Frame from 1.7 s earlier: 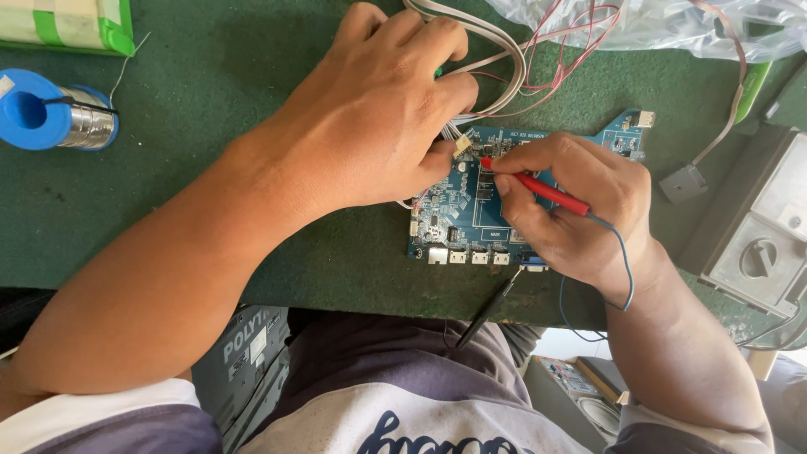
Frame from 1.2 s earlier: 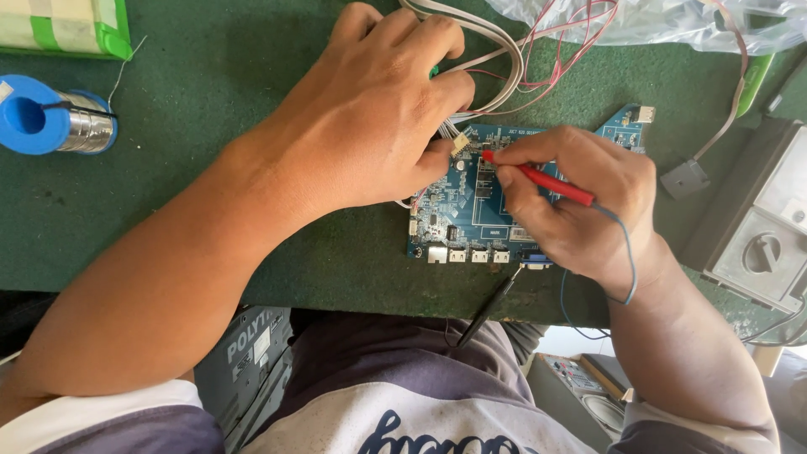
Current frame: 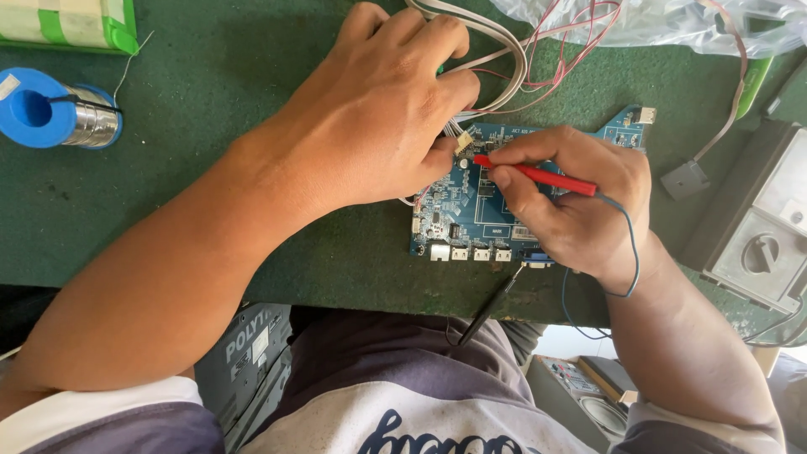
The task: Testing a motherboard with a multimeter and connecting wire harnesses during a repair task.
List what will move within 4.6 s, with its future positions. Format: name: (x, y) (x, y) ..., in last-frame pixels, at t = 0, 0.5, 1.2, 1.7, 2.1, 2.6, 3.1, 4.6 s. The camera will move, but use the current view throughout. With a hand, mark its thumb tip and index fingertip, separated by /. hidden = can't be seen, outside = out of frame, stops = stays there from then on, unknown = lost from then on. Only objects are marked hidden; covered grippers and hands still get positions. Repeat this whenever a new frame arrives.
red multimeter probe: (535, 175) (555, 158) (536, 169) (549, 168) (553, 168) (551, 167) (548, 168) (535, 180)
left hand: (443, 134)/(437, 110) (447, 140)/(445, 103) (448, 138)/(450, 101) (443, 142)/(444, 104) (469, 162)/(454, 96) (449, 130)/(452, 97) stops
right hand: (499, 169)/(500, 160) (514, 147)/(521, 145) (508, 163)/(500, 155) (515, 161)/(511, 153) (518, 159)/(516, 153) (516, 159)/(514, 153) (513, 160)/(512, 152) (505, 162)/(496, 165)

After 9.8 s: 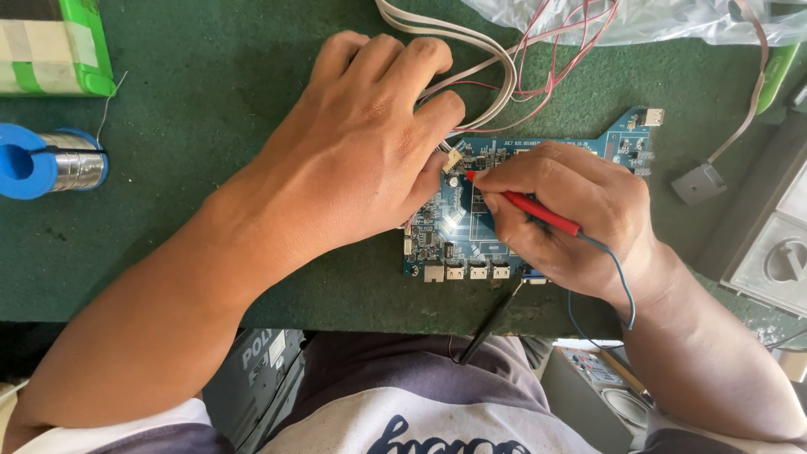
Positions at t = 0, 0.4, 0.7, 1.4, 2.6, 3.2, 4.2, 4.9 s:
red multimeter probe: (523, 203) (525, 200) (525, 201) (528, 204) (526, 200) (533, 199) (539, 205) (569, 196)
left hand: (438, 146)/(433, 125) (437, 147)/(434, 123) (437, 147)/(434, 123) (437, 150)/(431, 126) (440, 149)/(431, 125) (436, 147)/(430, 126) (431, 149)/(430, 122) (439, 138)/(449, 93)
right hand: (495, 183)/(484, 183) (498, 182)/(485, 178) (500, 181)/(486, 182) (506, 181)/(489, 184) (498, 186)/(490, 180) (504, 185)/(493, 181) (506, 185)/(498, 187) (524, 189)/(514, 178)

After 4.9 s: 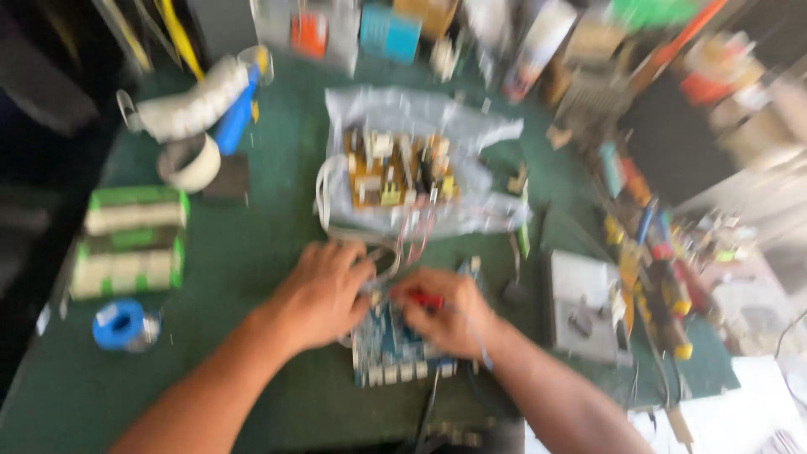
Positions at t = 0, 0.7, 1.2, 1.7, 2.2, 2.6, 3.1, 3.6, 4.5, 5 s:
red multimeter probe: (421, 300) (420, 314) (423, 315) (424, 315) (423, 317) (428, 315) (438, 309) (448, 296) (455, 297) (447, 296)
small green button circuit board: hidden hidden (354, 280) (353, 280) (353, 281) (352, 280) (361, 268) (371, 254) (393, 277) (399, 288)
left hand: (365, 300)/(367, 278) (370, 309)/(371, 288) (371, 310)/(368, 293) (370, 313)/(369, 294) (369, 313)/(372, 291) (367, 315)/(372, 293) (362, 311)/(373, 282) (371, 266)/(374, 238) (389, 287)/(399, 266) (394, 295)/(404, 277)
right hand: (401, 300)/(396, 297) (401, 312)/(398, 307) (403, 313)/(399, 305) (403, 311)/(399, 304) (405, 320)/(402, 307) (409, 318)/(408, 305) (414, 308)/(412, 297) (430, 289)/(425, 282) (417, 311)/(435, 280) (403, 313)/(426, 282)

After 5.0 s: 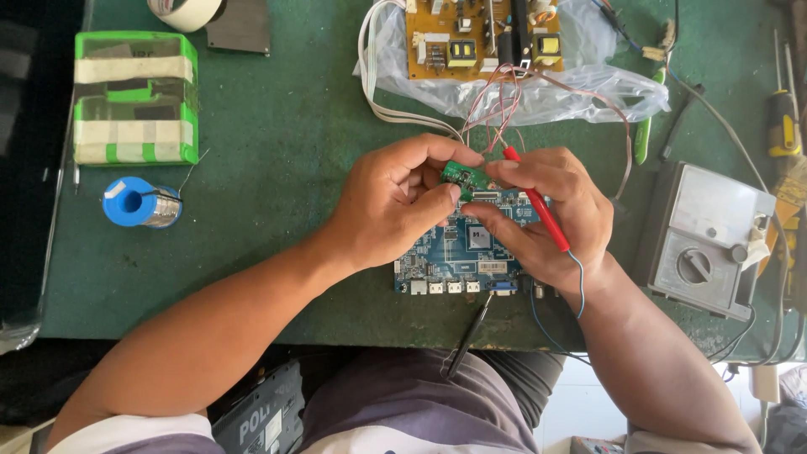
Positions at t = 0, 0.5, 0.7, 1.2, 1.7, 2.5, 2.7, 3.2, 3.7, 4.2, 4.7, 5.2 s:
red multimeter probe: (537, 201) (535, 204) (537, 207) (540, 206) (531, 208) (556, 200) (555, 202) (555, 230) stops
left hand: (457, 189)/(475, 164) (444, 190)/(466, 175) (442, 192)/(464, 177) (450, 188)/(469, 172) (445, 192)/(465, 177) (466, 201)/(491, 141) (461, 199)/(490, 140) (461, 200)/(488, 145) (464, 206)/(493, 149) (466, 209)/(495, 152) (460, 206)/(499, 159) (459, 206)/(499, 158)
right hand: (466, 213)/(510, 176) (461, 219)/(506, 176) (464, 220)/(507, 184) (463, 213)/(513, 179) (462, 217)/(506, 183) (480, 212)/(530, 168) (481, 213)/(532, 167) (531, 216)/(532, 202) (516, 214)/(524, 207) (515, 210)/(521, 207) (518, 214)/(523, 207) (521, 216)/(523, 208)

